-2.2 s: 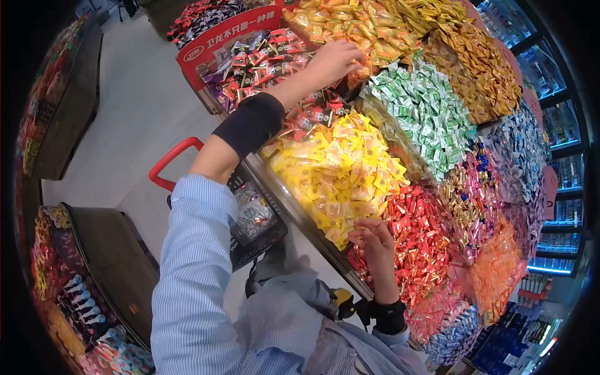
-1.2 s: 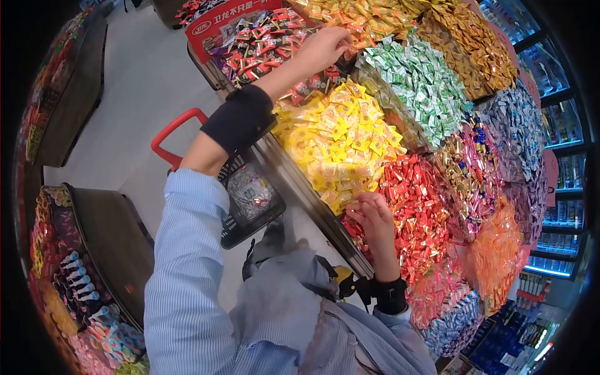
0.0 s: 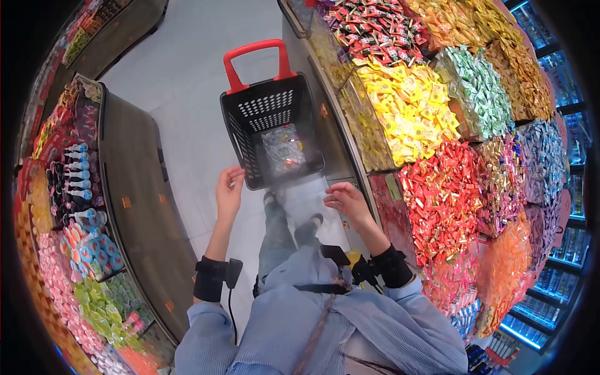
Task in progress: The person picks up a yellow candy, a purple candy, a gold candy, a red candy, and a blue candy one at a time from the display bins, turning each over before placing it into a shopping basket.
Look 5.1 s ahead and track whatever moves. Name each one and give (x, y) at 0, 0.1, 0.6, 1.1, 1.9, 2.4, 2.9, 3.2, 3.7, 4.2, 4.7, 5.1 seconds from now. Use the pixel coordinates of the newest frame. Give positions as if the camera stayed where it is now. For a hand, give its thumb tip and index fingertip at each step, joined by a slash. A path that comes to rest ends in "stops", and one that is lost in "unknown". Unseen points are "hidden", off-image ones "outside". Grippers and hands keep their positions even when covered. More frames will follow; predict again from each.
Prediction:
gold candy with green-edged wrapper: hidden (285, 139) (285, 139) (285, 139) (285, 139) (285, 139) (280, 137) (276, 136) (268, 133) (254, 109) (301, 135) (364, 192)
left hand: (241, 176)/(238, 168) (234, 172)/(232, 165) (228, 163)/(229, 158) (230, 161)/(230, 157) (253, 154)/(253, 151) (258, 158)/(258, 154) (259, 153)/(261, 150) (260, 153)/(260, 149) (255, 147)/(257, 141) (235, 115)/(235, 104) (289, 125)/(290, 117) (366, 183)/(366, 178)
right hand: (336, 192)/(332, 188) (314, 185)/(311, 183) (278, 165)/(277, 166) (276, 160)/(276, 160) (286, 148)/(286, 145) (284, 141)/(283, 136) (282, 143)/(281, 140) (280, 146)/(280, 144) (270, 128)/(270, 127) (254, 108)/(256, 102) (300, 138)/(305, 125) (369, 217)/(378, 188)

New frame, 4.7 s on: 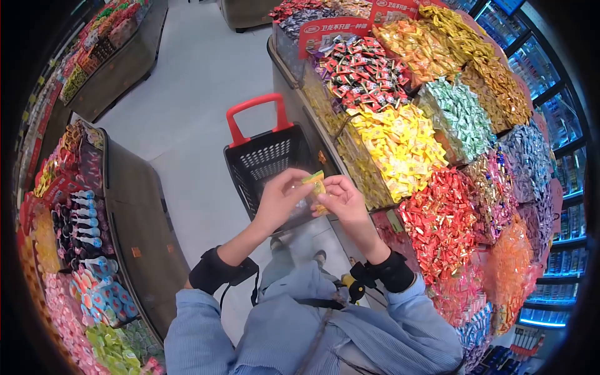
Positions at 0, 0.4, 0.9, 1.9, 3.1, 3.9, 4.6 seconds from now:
gold candy with green-edged wrapper: (317, 192) (375, 235) (397, 264) (394, 261) (396, 256) (404, 256) (405, 209)
left hand: (309, 187)/(308, 179) (377, 228)/(376, 223) (404, 257)/(401, 254) (397, 257)/(395, 253) (397, 252)/(396, 249) (404, 254)/(403, 251) (408, 210)/(404, 207)
right hand: (321, 197)/(322, 185) (381, 252)/(386, 229) (402, 284)/(408, 262) (400, 281)/(403, 269) (402, 276)/(405, 263) (409, 272)/(412, 263) (426, 245)/(426, 234)

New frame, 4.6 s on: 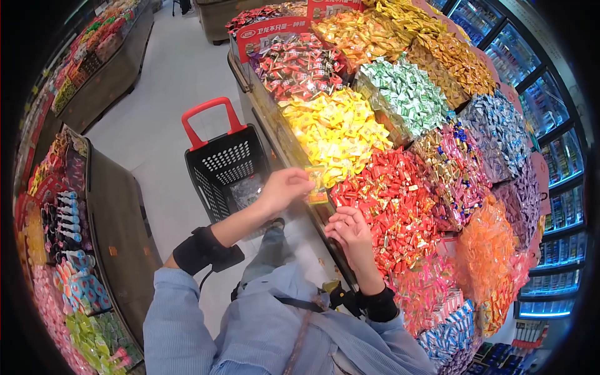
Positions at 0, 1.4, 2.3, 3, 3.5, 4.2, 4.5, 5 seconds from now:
left hand: (312, 184)/(309, 182) (336, 32)/(330, 30) (257, 114)/(258, 114) (183, 204)/(186, 200) (185, 208)/(188, 206) (198, 205)/(200, 204) (212, 204)/(213, 203) (222, 204)/(223, 205)
right hand: (337, 223)/(339, 211) (346, 122)/(346, 119) (333, 180)/(333, 173) (251, 207)/(251, 203) (221, 210)/(221, 209) (243, 202)/(243, 203) (256, 200)/(256, 200) (259, 196)/(259, 195)

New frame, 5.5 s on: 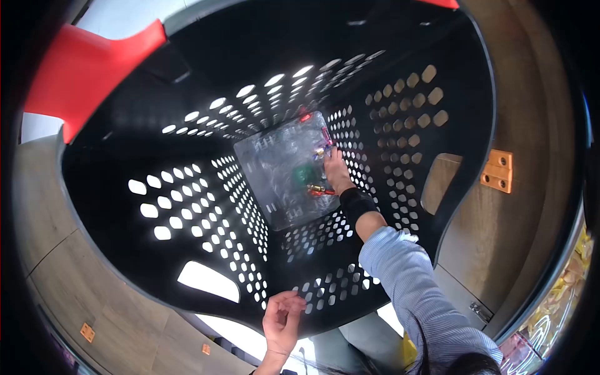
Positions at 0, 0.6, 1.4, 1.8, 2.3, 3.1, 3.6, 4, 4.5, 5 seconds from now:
left hand: (298, 304)/(293, 293) (308, 317)/(305, 306) unknown

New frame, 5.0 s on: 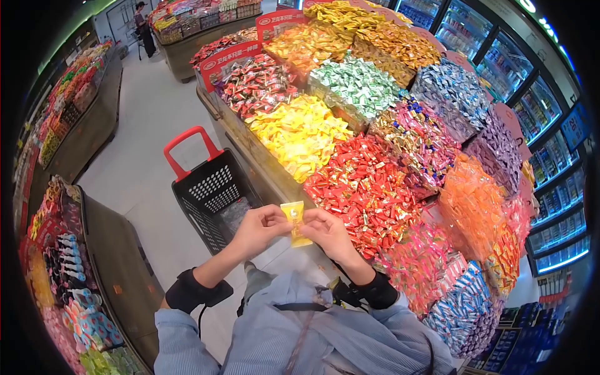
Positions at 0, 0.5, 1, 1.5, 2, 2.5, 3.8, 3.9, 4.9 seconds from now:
yellow candy with red lettering: (296, 224) (328, 216) (313, 157) (320, 40) hidden hidden hidden hidden hidden
left hand: (290, 225)/(288, 222) (323, 224)/(321, 213) (316, 154)/(313, 147) (318, 43)/(315, 41) (342, 16)/(339, 13) (345, 22)/(350, 22) (230, 161)/(231, 156) (218, 178)/(219, 173) (171, 225)/(171, 221)
right hand: (301, 231)/(300, 217) (332, 222)/(332, 211) (349, 193)/(346, 182) (334, 125)/(333, 121) (339, 113)/(339, 111) (343, 114)/(343, 112) (315, 202)/(312, 196) (297, 209)/(293, 205) (211, 228)/(212, 229)

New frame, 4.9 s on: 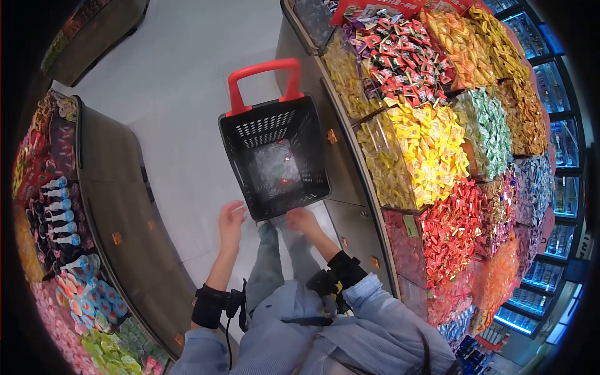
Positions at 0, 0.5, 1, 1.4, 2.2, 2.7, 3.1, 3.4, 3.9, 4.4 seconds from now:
small purple candy: hidden hidden hidden hidden (288, 164) (286, 167) (284, 169) (284, 169) (283, 169) (284, 144)
left hand: (240, 211)/(239, 203) (235, 217)/(236, 211) (247, 213)/(248, 208) (264, 199)/(264, 196) (265, 181)/(265, 180) (268, 188)/(268, 184) (267, 188)/(266, 184) (268, 190)/(267, 187) (271, 186)/(271, 181) (278, 187)/(277, 179)
right hand: (290, 216)/(288, 214) (277, 214)/(276, 215) (282, 201)/(282, 201) (292, 191)/(291, 190) (289, 169)/(289, 167) (286, 170)/(285, 166) (284, 173)/(286, 169) (283, 170)/(284, 165) (283, 171)/(284, 166) (282, 146)/(286, 138)

